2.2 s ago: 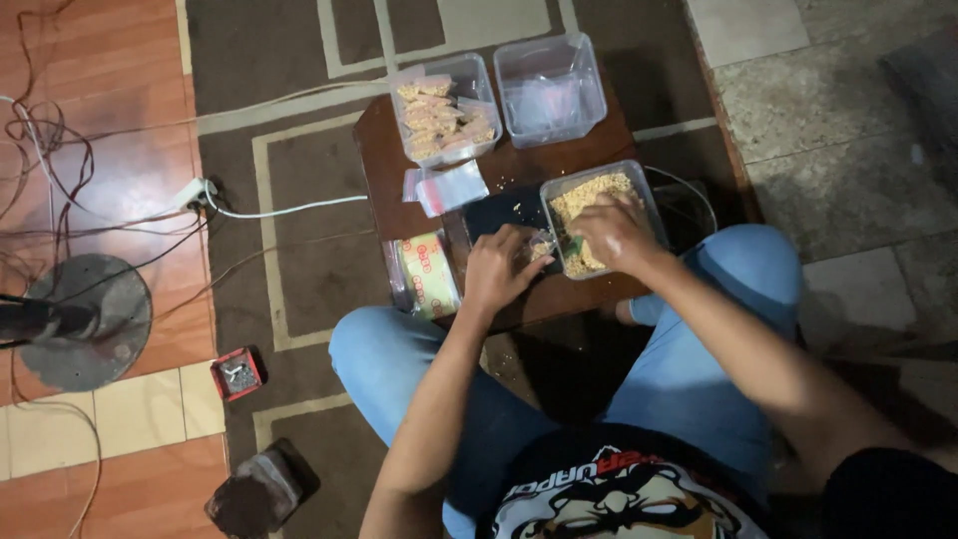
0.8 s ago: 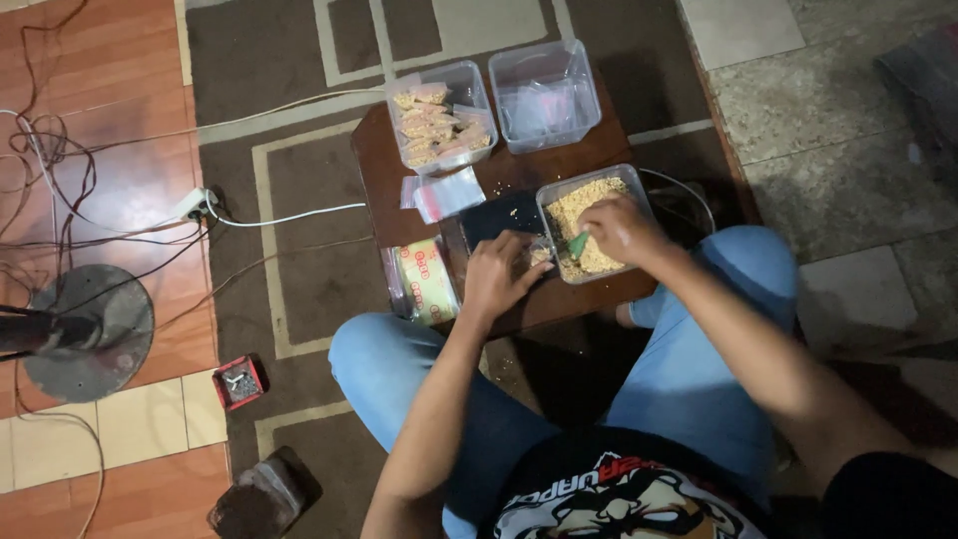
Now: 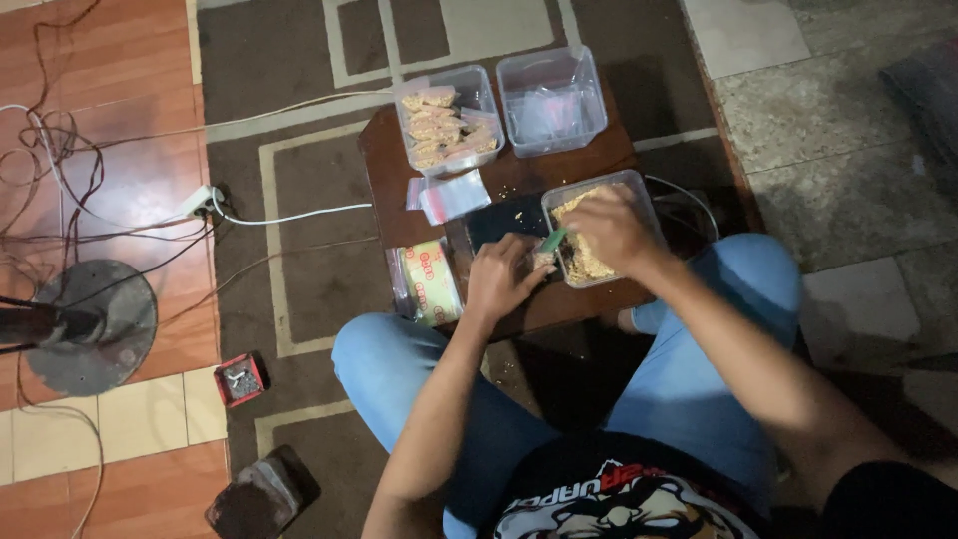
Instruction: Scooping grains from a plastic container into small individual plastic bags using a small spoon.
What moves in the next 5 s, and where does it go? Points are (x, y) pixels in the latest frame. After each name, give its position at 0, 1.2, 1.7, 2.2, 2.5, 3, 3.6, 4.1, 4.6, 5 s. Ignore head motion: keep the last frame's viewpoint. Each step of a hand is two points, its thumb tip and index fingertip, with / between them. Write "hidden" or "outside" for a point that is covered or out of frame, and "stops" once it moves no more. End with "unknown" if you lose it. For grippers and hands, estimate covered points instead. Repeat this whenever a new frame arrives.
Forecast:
small green plastic spoon: (555, 238) (539, 249) (530, 240) (549, 223) (559, 214) hidden hidden hidden hidden hidden
small clear zip bag: (542, 259) (535, 256) (526, 246) (501, 234) (505, 240) (505, 232) (514, 245) stops
left hand: (549, 270)/(535, 249) (549, 268)/(533, 244) (539, 252)/(523, 232) (474, 227)/(482, 204) (491, 230)/(496, 198) (505, 233)/(502, 201) (517, 232)/(512, 232) (516, 235)/(514, 233) (522, 236)/(518, 238) (515, 234)/(511, 239)
right hand: (567, 223)/(558, 227) (551, 244)/(545, 246) (545, 230)/(541, 234) (575, 218)/(572, 222) (535, 214)/(530, 194) (518, 217)/(518, 211) (521, 230)/(518, 227) (523, 228)/(521, 226) (526, 234)/(524, 232) (532, 233)/(532, 236)

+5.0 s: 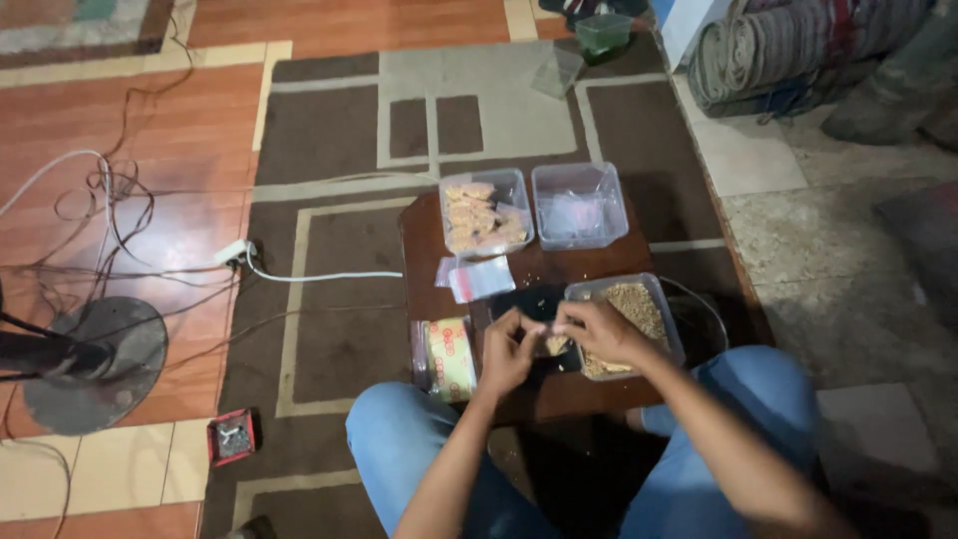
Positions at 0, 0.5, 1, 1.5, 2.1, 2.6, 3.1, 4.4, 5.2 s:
small clear zip bag: (552, 338) (501, 186) (495, 207) (491, 210) (497, 208) hidden hidden hidden hidden
small clear zip bag: hidden hidden hidden hidden hidden (571, 206) (597, 207) (561, 352) (546, 350)
left hand: (544, 327)/(540, 331) (512, 295)/(509, 294) (508, 293)/(510, 295) (512, 298)/(515, 302) (518, 299)/(520, 304) (520, 299)/(520, 304) (560, 306)/(560, 307) (555, 332)/(567, 323) (565, 339)/(551, 334)
right hand: (559, 327)/(559, 330) (519, 190)/(522, 189) (514, 208)/(499, 199) (511, 211)/(515, 212) (570, 233)/(569, 217) (571, 207)/(571, 204) (604, 212)/(611, 214) (574, 338)/(576, 325) (565, 342)/(563, 328)

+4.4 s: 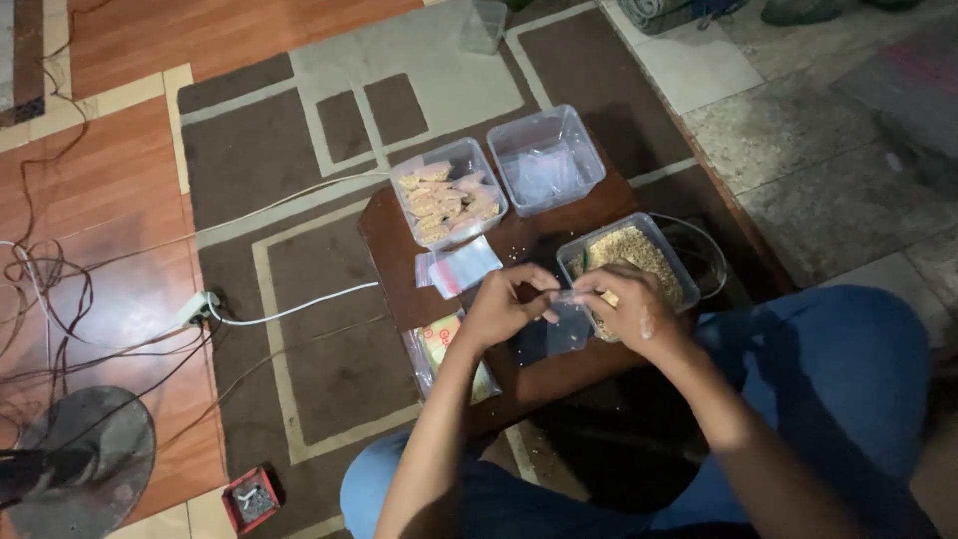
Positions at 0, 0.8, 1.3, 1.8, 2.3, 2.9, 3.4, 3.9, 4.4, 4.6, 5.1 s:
small clear zip bag: (566, 320) (549, 322) (549, 314) (548, 327) (546, 328) (562, 337) (551, 325) (558, 317) (550, 315) stops
left hand: (554, 301)/(565, 287) (565, 304)/(549, 303) (565, 293)/(564, 283) (568, 303)/(551, 300) (562, 304)/(557, 299) (559, 301)/(560, 305) (555, 313)/(551, 311) (557, 306)/(557, 303) (577, 326)/(583, 303) (580, 329)/(578, 303) (575, 315)/(571, 318)
right hand: (575, 300)/(574, 287) (567, 308)/(561, 295) (572, 302)/(571, 284) (574, 298)/(560, 291) (558, 304)/(552, 295) (561, 304)/(560, 305) (552, 304)/(554, 303) (568, 317)/(568, 311) (564, 321)/(561, 311) (567, 323)/(563, 317) (566, 340)/(562, 325)

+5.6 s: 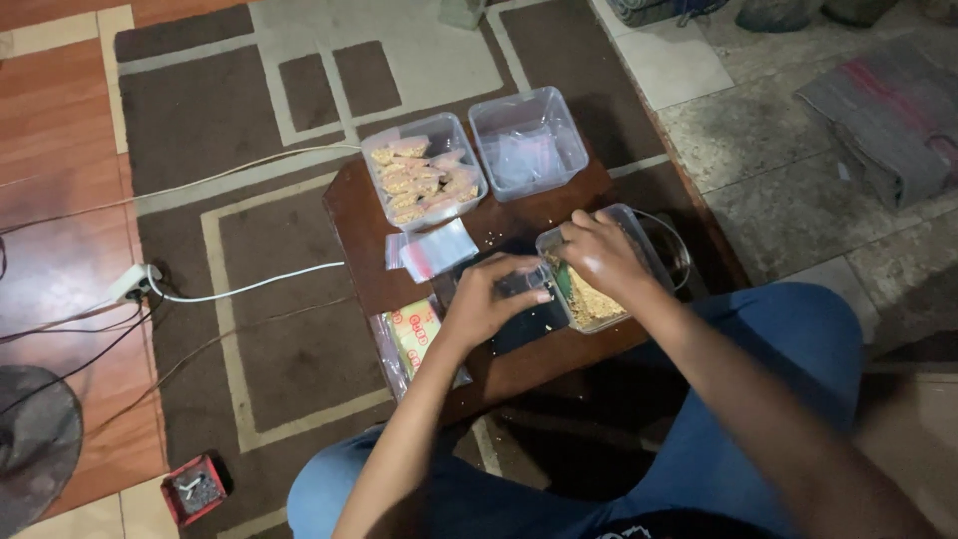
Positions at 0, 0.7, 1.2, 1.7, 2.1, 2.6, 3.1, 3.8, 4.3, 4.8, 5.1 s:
small green plastic spoon: (563, 274) (572, 277) (585, 250) (582, 286) (599, 292) (615, 277) (596, 275) (566, 277) (564, 282) (555, 278) (553, 289)
small clear zip bag: (525, 281) (531, 285) (537, 288) (538, 288) (542, 292) (543, 293) (548, 292) (556, 294) (551, 295) (550, 294) (548, 303)
left hand: (550, 299)/(545, 264) (555, 306)/(549, 272) (557, 309)/(548, 272) (557, 307)/(548, 271) (560, 313)/(554, 275) (564, 316)/(555, 276) (570, 319)/(556, 277) (574, 317)/(567, 268) (574, 314)/(573, 269) (573, 313)/(568, 261) (574, 316)/(575, 274)
right hand: (556, 247)/(567, 257) (577, 261)/(575, 264) (597, 257)/(586, 256) (590, 283)/(585, 283) (607, 277)/(608, 278) (639, 254)/(626, 268) (623, 250)/(609, 263) (585, 266)/(579, 265) (589, 268)/(576, 269) (584, 268)/(571, 269) (583, 280)/(569, 281)

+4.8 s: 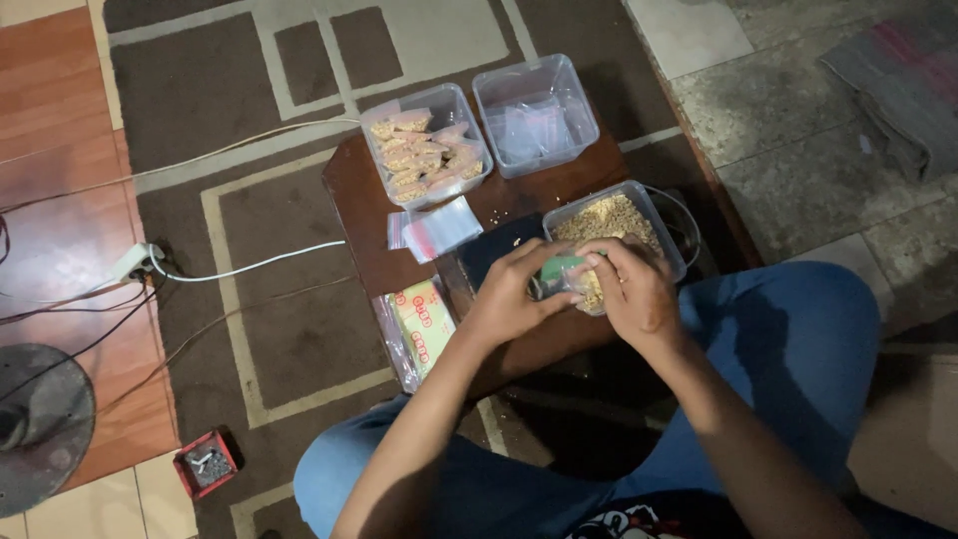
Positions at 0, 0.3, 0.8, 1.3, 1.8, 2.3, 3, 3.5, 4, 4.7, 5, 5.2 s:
small green plastic spoon: (561, 268) (559, 278) (562, 269) (552, 268) (560, 265) (596, 257) (618, 261) (579, 267) (597, 276) (584, 265) (602, 251) (594, 273)
left hand: (579, 299)/(574, 245) (580, 302)/(581, 259) (572, 286)/(572, 255) (575, 285)/(570, 248) (570, 286)/(562, 249) (561, 287)/(557, 249) (560, 300)/(556, 262) stops
right hand: (591, 252)/(578, 254) (590, 265)/(575, 266) (591, 257)/(574, 260) (585, 255)/(570, 257) (591, 258)/(576, 260) (607, 247)/(602, 246) (645, 235)/(638, 239) (620, 254)/(608, 257) (608, 259)/(608, 256) (614, 250)/(606, 247) (642, 235)/(628, 237) (607, 262)/(603, 258)

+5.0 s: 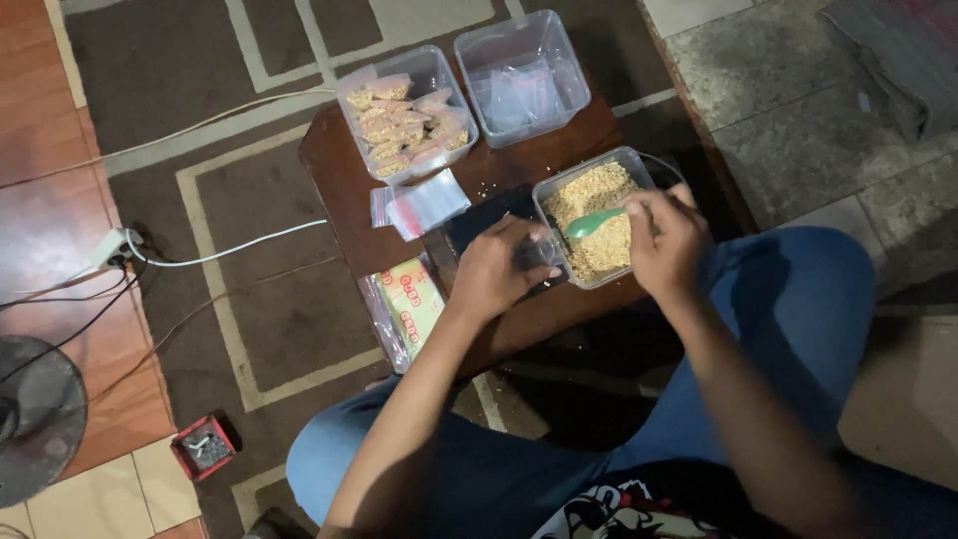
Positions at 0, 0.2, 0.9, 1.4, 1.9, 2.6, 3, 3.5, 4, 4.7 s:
small green plastic spoon: (594, 222) (586, 245) (604, 229) (590, 226) (600, 241) (573, 238) (580, 252) (603, 230) (588, 224) (607, 236)
right hand: (635, 204)/(621, 207) (599, 233)/(595, 229) (637, 200)/(623, 204) (614, 211)/(608, 211) (621, 214)/(621, 213) (607, 222)/(597, 217) (593, 236)/(590, 232) (635, 202)/(626, 204) (613, 213)/(605, 207) (630, 209)/(624, 211)

